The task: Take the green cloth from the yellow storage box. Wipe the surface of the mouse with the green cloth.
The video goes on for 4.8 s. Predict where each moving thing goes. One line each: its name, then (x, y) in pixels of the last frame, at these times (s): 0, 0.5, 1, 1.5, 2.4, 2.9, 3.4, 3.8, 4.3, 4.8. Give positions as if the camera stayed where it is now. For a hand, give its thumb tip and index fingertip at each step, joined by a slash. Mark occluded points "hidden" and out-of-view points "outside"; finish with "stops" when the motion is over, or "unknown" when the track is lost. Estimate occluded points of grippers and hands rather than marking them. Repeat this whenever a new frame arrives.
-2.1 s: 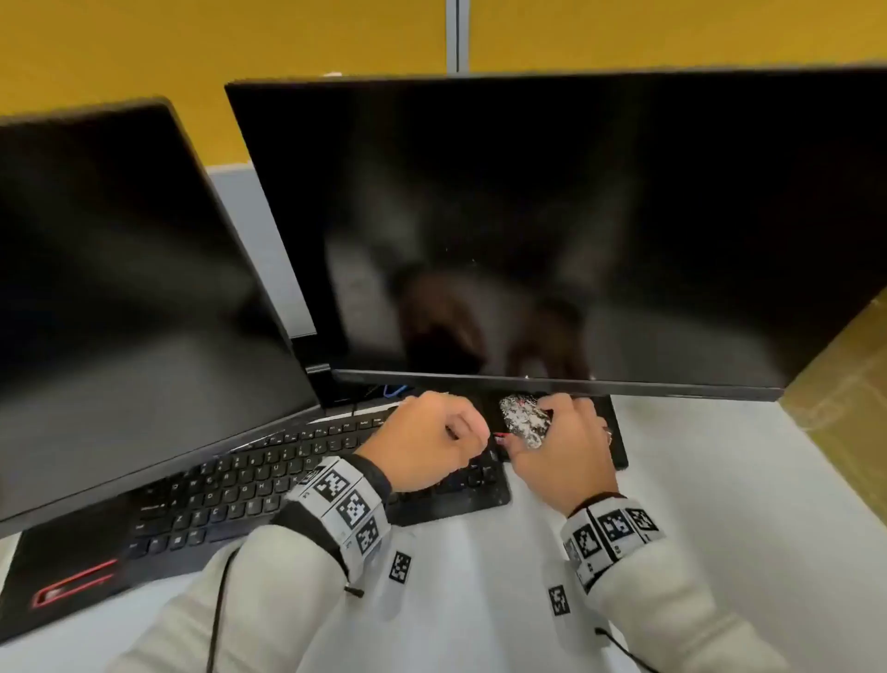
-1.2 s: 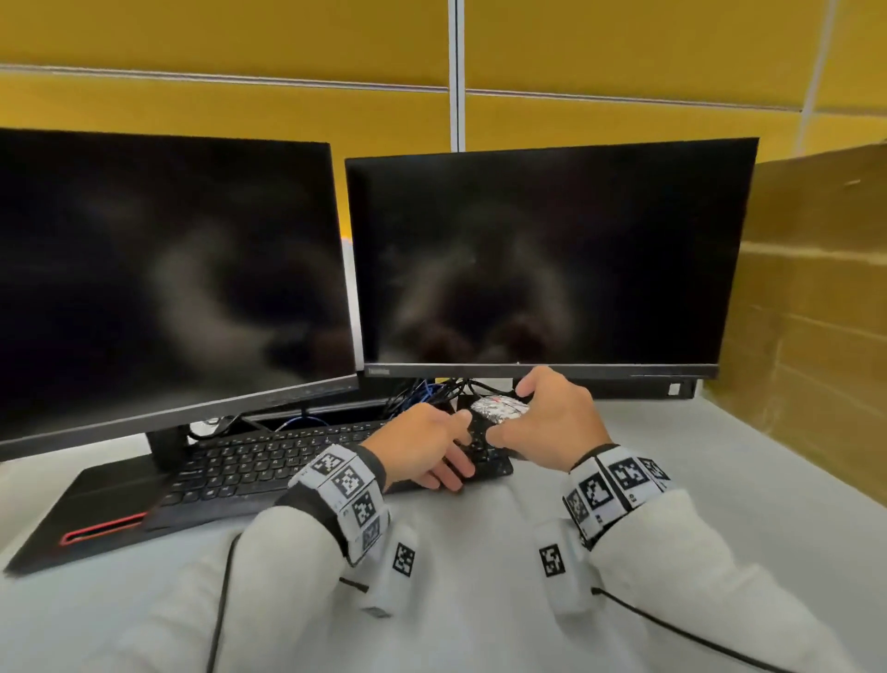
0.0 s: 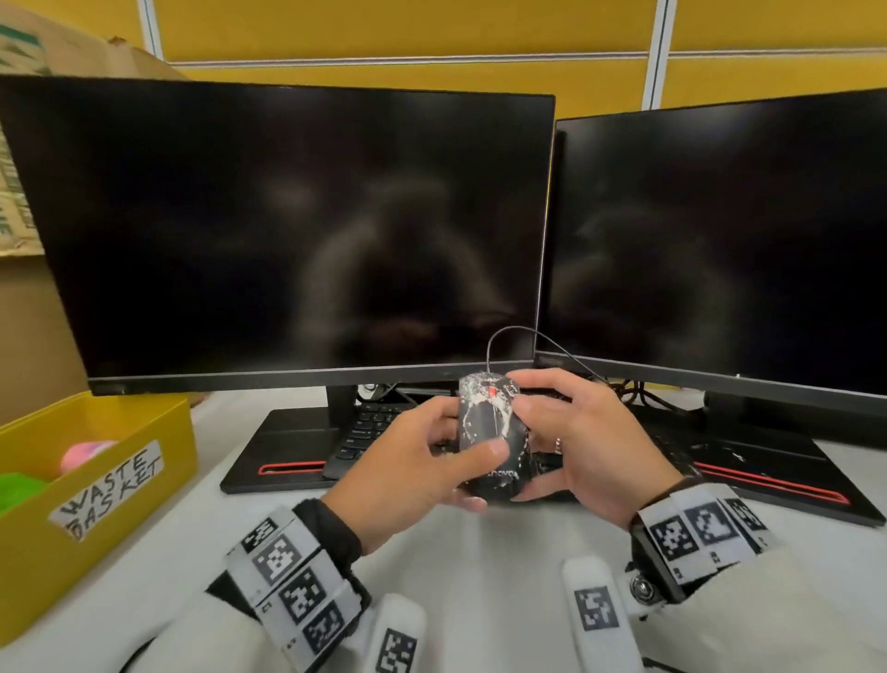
black wired computer mouse: (492, 433) (361, 410) (324, 403) (270, 440) (264, 471) (361, 422) (477, 398) (465, 407) (439, 403) (437, 425)
green cloth: hidden outside outside outside (36, 451) (152, 393) (463, 555) (479, 555) (467, 539) (519, 505)
left hand: (500, 443)/(498, 412) (389, 395)/(399, 383) (284, 360)/(339, 371) (130, 393)/(112, 421) (35, 470)/outside (201, 306)/(173, 292) (496, 382)/(505, 406) (514, 447)/(488, 390) (490, 415)/(463, 422) (459, 382)/(458, 391)
right hand: (516, 400)/(505, 380) (378, 378)/(369, 365) (309, 416)/(308, 397) (268, 438)/(259, 413) (262, 469)/(246, 445) (369, 403)/(347, 399) (491, 383)/(460, 370) (503, 381)/(475, 404) (478, 466)/(467, 463) (564, 386)/(541, 391)

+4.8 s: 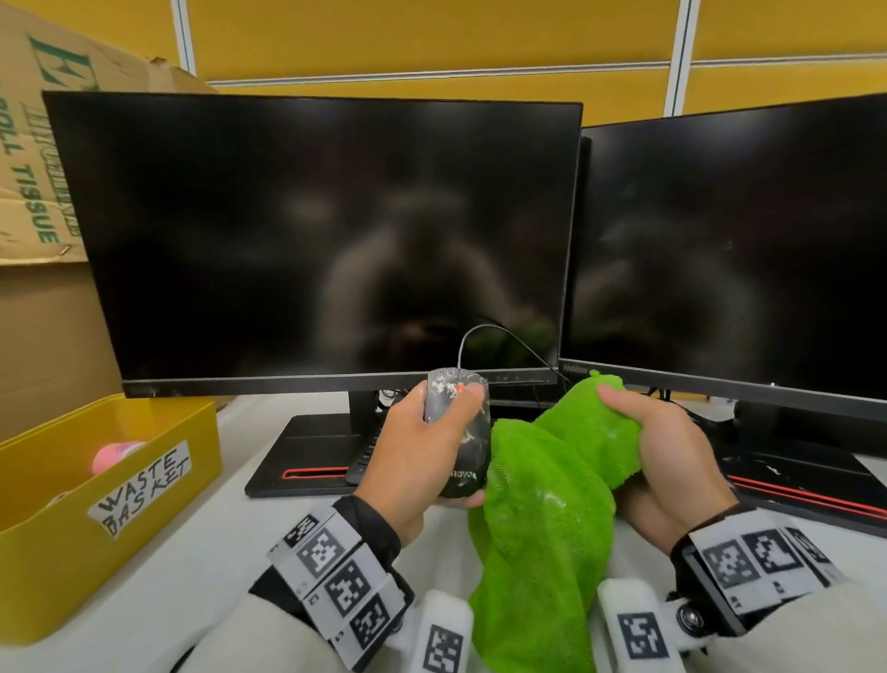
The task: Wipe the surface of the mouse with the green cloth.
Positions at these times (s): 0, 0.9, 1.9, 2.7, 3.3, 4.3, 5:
black wired computer mouse: (464, 430) (472, 420) (475, 426) (480, 431) (491, 440) stops
green cloth: (550, 513) (545, 542) (552, 553) (562, 539) (563, 550) (563, 559) (561, 558)
left hand: (487, 387)/(485, 396) (523, 462)/(509, 414) (522, 471)/(514, 412) (453, 361)/(514, 408) (468, 368)/(527, 414) (463, 370)/(517, 415) (460, 370)/(518, 413)
right hand: (594, 392)/(569, 397) (532, 416)/(490, 402) (551, 432)/(506, 427) (541, 408)/(529, 427) (522, 421)/(523, 407) (526, 430)/(515, 420) (538, 421)/(517, 419)

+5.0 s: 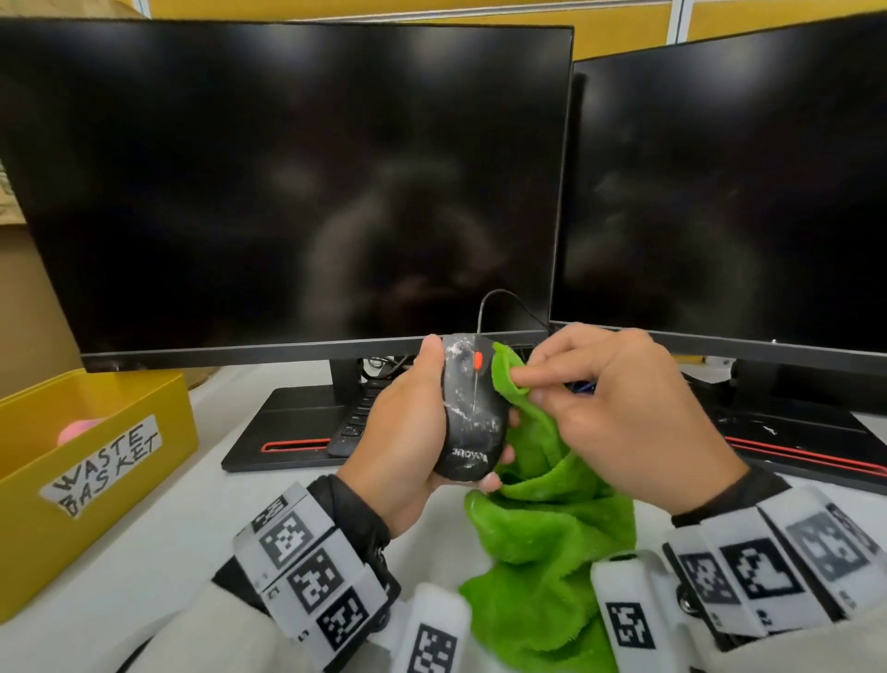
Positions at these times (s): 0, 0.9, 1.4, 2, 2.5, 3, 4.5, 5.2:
black wired computer mouse: (471, 407) (456, 404) (455, 386) (455, 389) (462, 394) (459, 391) (470, 410) (492, 418)
green cloth: (545, 527) (544, 540) (532, 540) (543, 514) (540, 541) (540, 542) (544, 537) (546, 538)
left hand: (440, 331)/(503, 376) (433, 333)/(491, 379) (428, 333)/(481, 372) (423, 336)/(485, 366) (437, 343)/(490, 360) (438, 342)/(482, 357) (421, 335)/(481, 347) (438, 330)/(508, 341)
right hand: (524, 383)/(501, 381) (509, 416)/(483, 421) (487, 417)/(453, 426) (523, 374)/(514, 374) (498, 417)/(484, 412) (486, 419)/(474, 421) (499, 409)/(480, 393) (521, 387)/(502, 389)

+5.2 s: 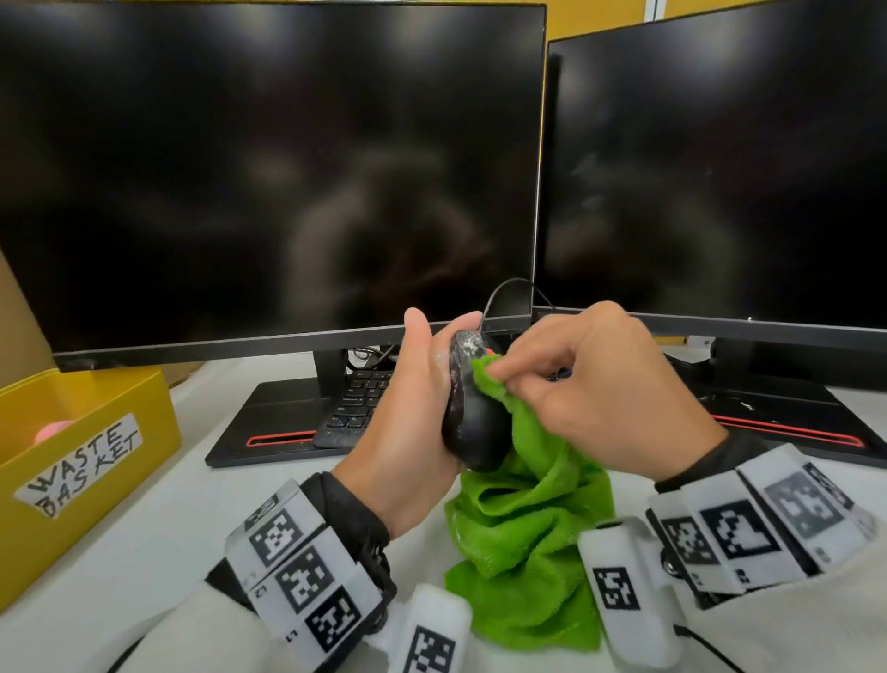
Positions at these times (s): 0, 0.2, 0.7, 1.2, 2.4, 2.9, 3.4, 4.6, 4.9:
black wired computer mouse: (474, 402) (474, 414) (479, 402) (487, 413) (460, 387) (456, 391) (471, 402) (469, 424) (461, 414)
green cloth: (528, 516) (527, 518) (530, 510) (532, 515) (535, 497) (535, 496) (530, 508) (530, 523) (529, 520)
left hand: (417, 316)/(488, 325) (428, 317)/(498, 329) (438, 306)/(506, 319) (456, 316)/(517, 324) (418, 323)/(485, 345) (471, 335)/(489, 365) (466, 341)/(486, 351) (437, 315)/(500, 375) (411, 303)/(503, 368)
right hand: (501, 370)/(482, 372) (483, 382)/(457, 375) (511, 359)/(489, 353) (511, 355)/(486, 342) (552, 355)/(518, 329) (544, 353)/(518, 330) (503, 359)/(484, 342) (495, 360)/(470, 368) (491, 363)/(487, 385)

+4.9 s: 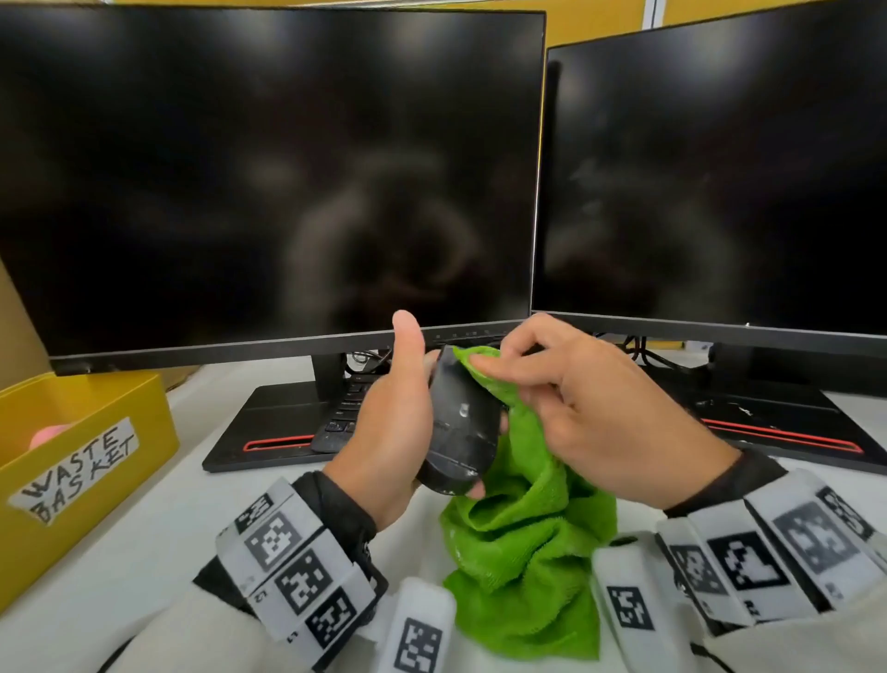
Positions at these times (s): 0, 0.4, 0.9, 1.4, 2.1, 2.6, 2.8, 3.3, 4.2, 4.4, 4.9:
black wired computer mouse: (460, 420) (472, 428) (455, 404) (430, 388) (417, 399) (444, 401) (453, 411) (458, 434) (469, 399) (478, 393) (469, 396)
green cloth: (528, 527) (528, 532) (528, 518) (518, 514) (549, 470) (544, 469) (539, 476) (520, 508) (528, 505) (538, 488) (531, 504)
left hand: (410, 308)/(502, 374) (417, 309)/(522, 379) (522, 375)/(490, 367) (481, 383)/(479, 360) (461, 354)/(445, 356) (416, 311)/(482, 364) (433, 320)/(493, 370) (414, 317)/(497, 378) (415, 289)/(508, 334) (405, 290)/(510, 339) (448, 321)/(494, 345)
right hand: (490, 369)/(486, 391) (506, 374)/(465, 366) (518, 387)/(474, 370) (492, 447)/(484, 361) (597, 313)/(565, 342) (534, 358)/(543, 343) (518, 368)/(502, 363) (471, 365)/(489, 351) (466, 377)/(457, 374) (498, 358)/(488, 348) (475, 379)/(461, 371)

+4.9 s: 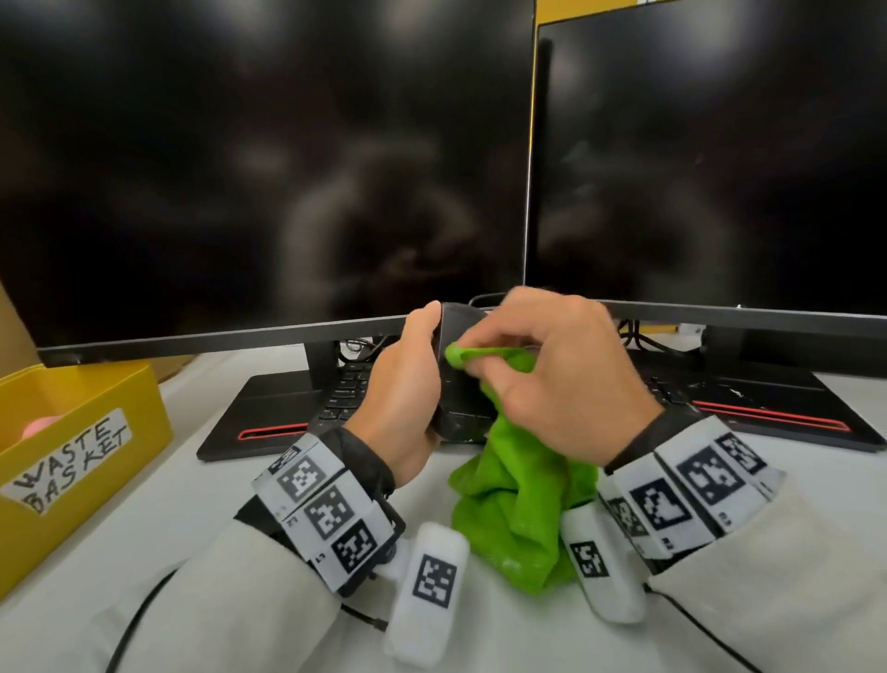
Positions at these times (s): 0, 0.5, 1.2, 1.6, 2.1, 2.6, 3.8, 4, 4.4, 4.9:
black wired computer mouse: (462, 382) (456, 363) (453, 374) (439, 375) (445, 368) (443, 369) (466, 393) (479, 399) (470, 357) (467, 361)
green cloth: (523, 486) (529, 495) (532, 500) (527, 497) (532, 487) (535, 461) (533, 484) (540, 470) (550, 446) (546, 462)
left hand: (439, 306)/(486, 330) (425, 302)/(481, 321) (416, 317)/(476, 333) (430, 330)/(463, 342) (423, 332)/(453, 334) (437, 333)/(463, 343) (468, 334)/(496, 362) (481, 343)/(501, 351) (511, 394)/(496, 358) (508, 393)/(481, 361)
right hand: (467, 364)/(452, 356) (468, 404)/(459, 403) (490, 409)/(468, 406) (467, 405)/(446, 401) (499, 387)/(483, 383) (510, 330)/(523, 326) (499, 363)/(496, 362) (526, 348)/(524, 349) (566, 299)/(562, 303) (539, 319)/(544, 339)

